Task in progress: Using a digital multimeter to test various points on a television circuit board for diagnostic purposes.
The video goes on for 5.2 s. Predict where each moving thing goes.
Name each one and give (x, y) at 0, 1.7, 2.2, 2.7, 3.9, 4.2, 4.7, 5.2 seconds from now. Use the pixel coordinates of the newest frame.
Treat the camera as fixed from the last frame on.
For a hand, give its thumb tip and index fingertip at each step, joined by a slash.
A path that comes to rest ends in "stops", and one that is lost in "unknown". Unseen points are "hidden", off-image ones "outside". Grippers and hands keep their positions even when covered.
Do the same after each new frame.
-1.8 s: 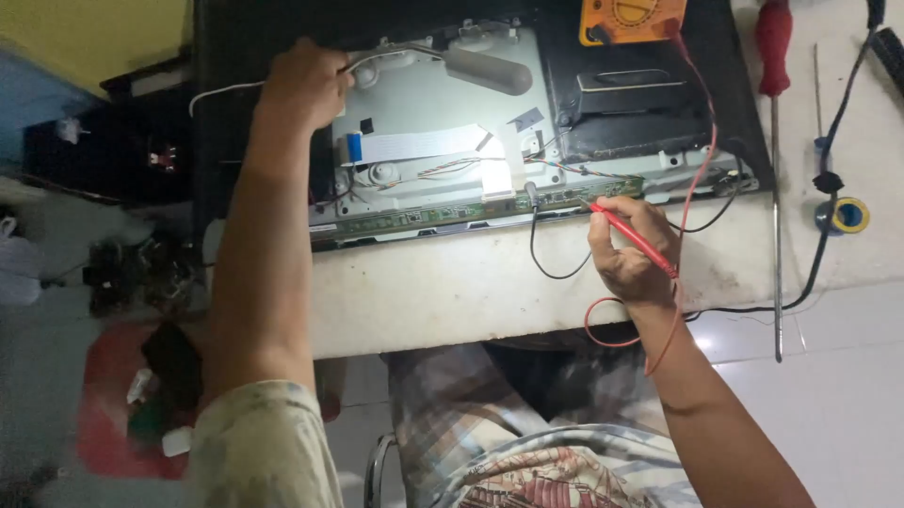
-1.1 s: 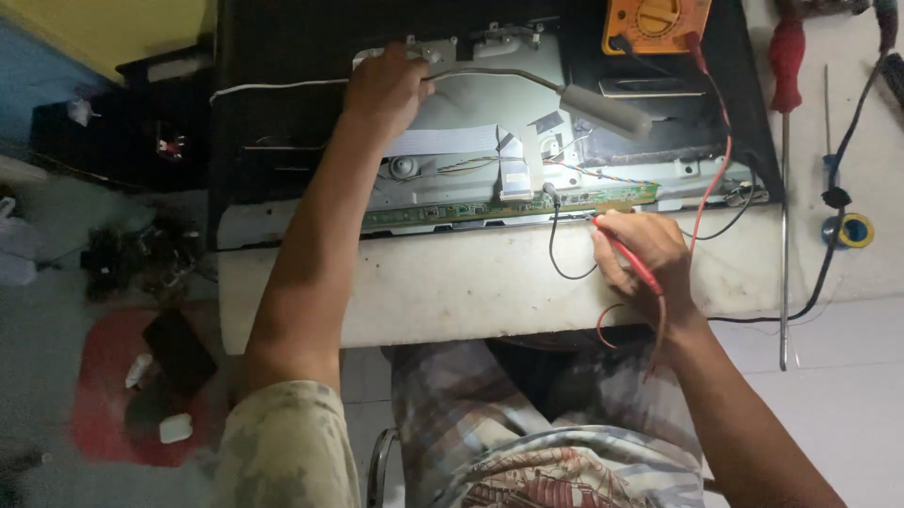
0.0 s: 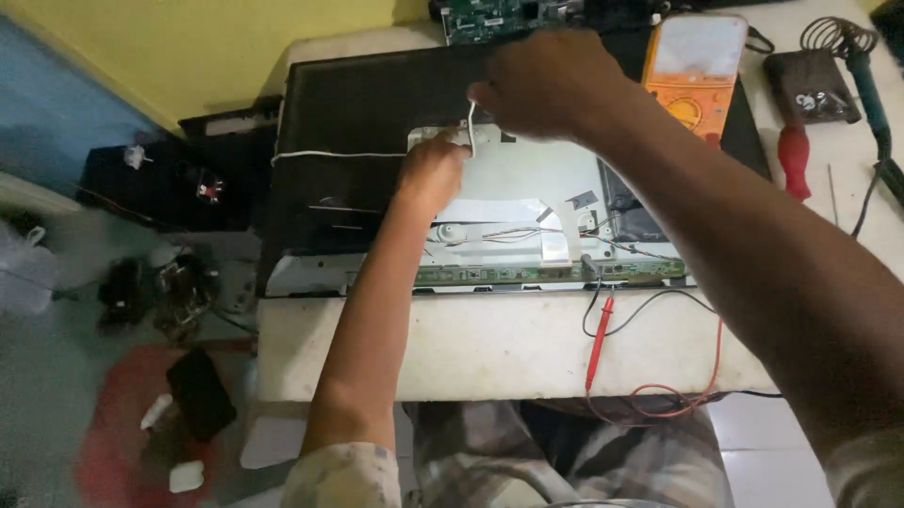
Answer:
white gooseneck LED lamp: (472, 113) (533, 107) (546, 109) (551, 115) stops
red multimeter probe: (599, 340) (599, 340) (599, 340) (599, 340) (676, 325) (680, 323) (698, 330) (692, 325)
black test lead with clip: (590, 267) (590, 267) (590, 267) hidden (564, 300) (569, 280) (590, 265) (592, 260)
left hand: (444, 166)/(467, 160) (456, 166)/(464, 148) (475, 196)/(473, 151) (602, 272)/(616, 245) (593, 288)/(600, 279) (589, 271)/(592, 262) (596, 263)/(601, 253) (511, 141)/(508, 104)

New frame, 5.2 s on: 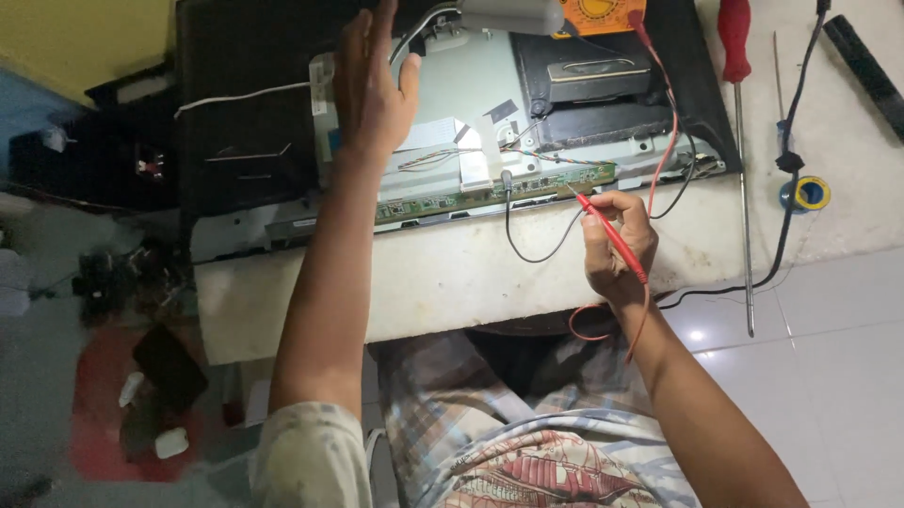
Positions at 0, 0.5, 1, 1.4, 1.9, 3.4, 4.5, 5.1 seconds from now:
white gooseneck LED lamp: (435, 11) (419, 70) (437, 45) (433, 57) (442, 46) (413, 61) stops
red multimeter probe: (612, 236) (603, 237) (601, 231) (597, 237) (596, 237) (576, 242) (592, 235) (592, 237)
left hand: (412, 59)/(393, 13) (408, 75)/(406, 80) (418, 66)/(413, 51) (398, 92)/(391, 59) (386, 86)/(382, 70) (379, 83)/(369, 56) stops
right hand: (593, 218)/(596, 205) (582, 216)/(584, 205) (579, 214)/(581, 204) (574, 218)/(577, 208) (574, 218)/(577, 206) (558, 221)/(561, 210) (573, 212)/(578, 207) (572, 213)/(578, 206)

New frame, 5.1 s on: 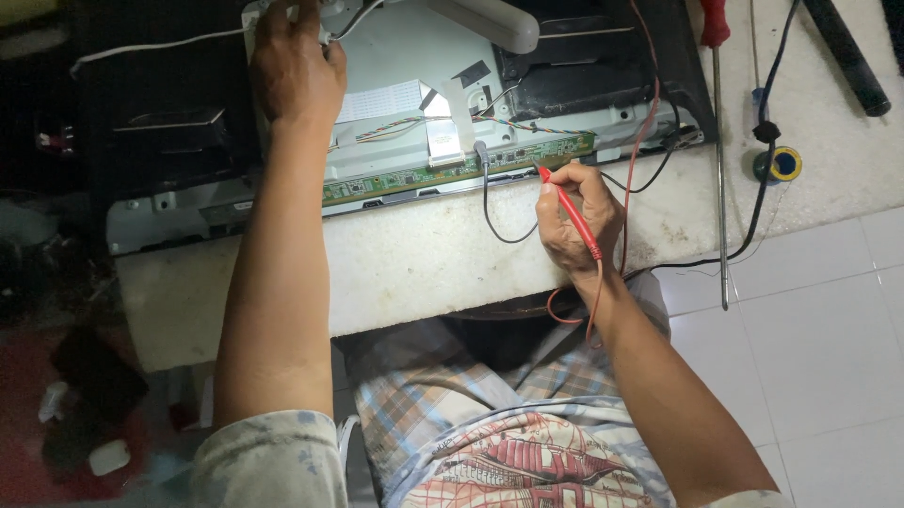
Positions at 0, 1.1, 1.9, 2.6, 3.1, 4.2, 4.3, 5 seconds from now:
red multimeter probe: (572, 213) (574, 212) (573, 212) (541, 224) stops
right hand: (550, 188)/(556, 180) (552, 187)/(557, 181) (552, 187)/(557, 180) (523, 207)/(520, 195) (522, 202)/(521, 191) stops

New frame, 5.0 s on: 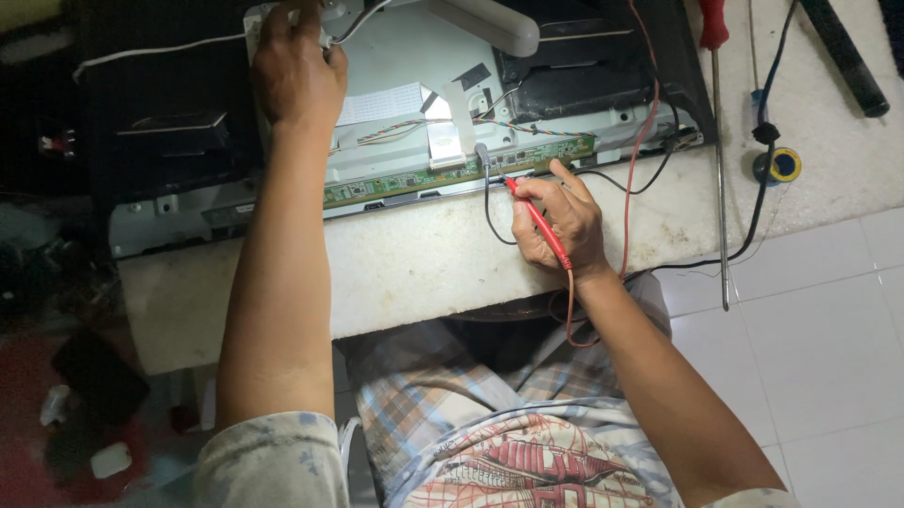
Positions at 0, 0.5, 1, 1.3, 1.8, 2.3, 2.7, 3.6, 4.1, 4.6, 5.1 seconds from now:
white gooseneck LED lamp: (383, 4) (385, 3) outside outside outside (380, 6) (385, 0) (380, 10) (305, 35) stops
red multimeter probe: (541, 223) (541, 224) (541, 224) (542, 224) (541, 224) (541, 223) (542, 222) (543, 224) (545, 222) (531, 225) (520, 224)
left hand: (328, 44)/(312, 2) (327, 45)/(313, 2) (328, 43)/outside (327, 44)/(314, 5) (330, 45)/(313, 3) (329, 46)/(312, 1) (330, 44)/(312, 0) (335, 44)/(321, 6) (347, 182)/(340, 168) (403, 184)/(391, 170) (399, 181)/(394, 169)
right hand: (523, 199)/(520, 191) (522, 201)/(520, 192) (523, 200)/(520, 191) (523, 200)/(519, 191) (522, 200)/(521, 190) (522, 200)/(520, 191) (523, 201)/(522, 192) (521, 202)/(524, 191) (518, 203)/(521, 194) (504, 206)/(505, 195) (496, 207)/(498, 195)

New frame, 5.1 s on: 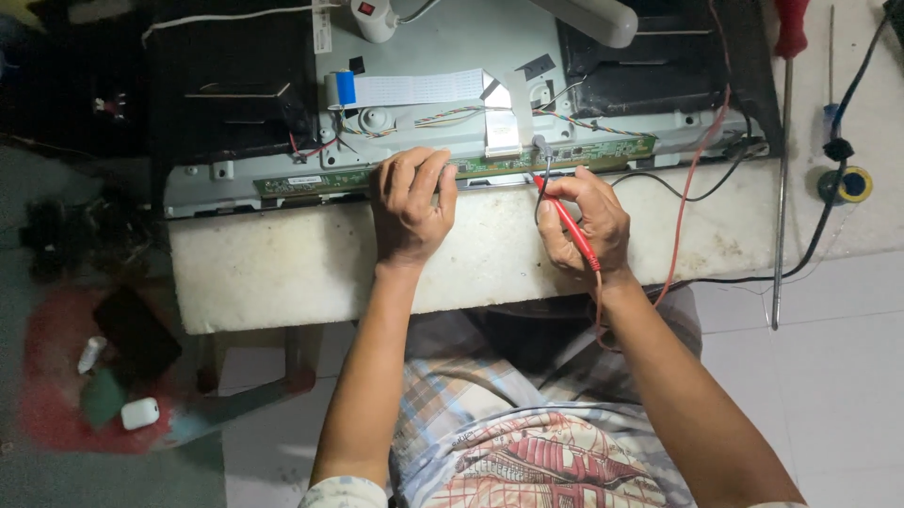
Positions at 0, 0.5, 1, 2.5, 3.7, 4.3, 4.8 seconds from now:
left hand: (451, 167)/(448, 155) (449, 167)/(446, 156) (448, 167)/(447, 161) (477, 199)/(460, 208) stops

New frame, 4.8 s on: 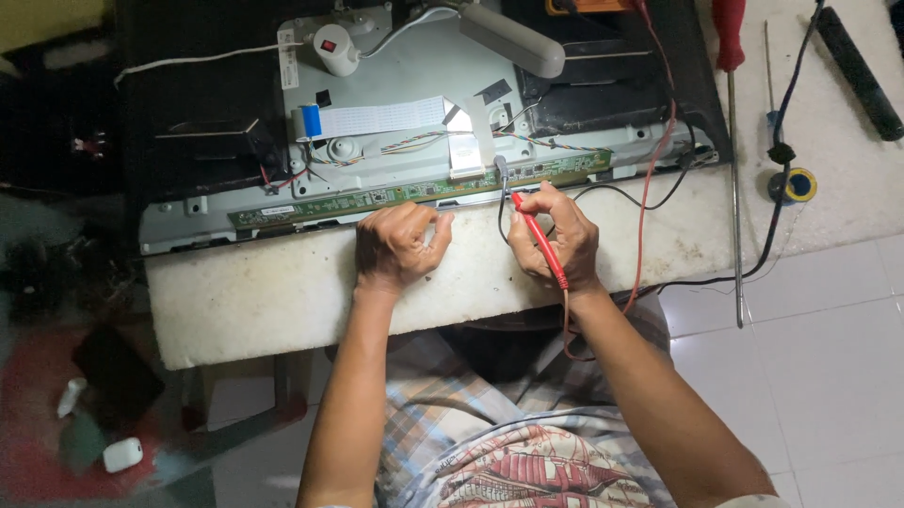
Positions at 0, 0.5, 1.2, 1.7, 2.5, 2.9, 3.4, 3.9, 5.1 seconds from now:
red multimeter probe: (541, 241) (597, 222) (634, 220) (635, 215) stops
right hand: (516, 216)/(521, 210) (571, 195)/(579, 192) (611, 182)/(616, 185) stops

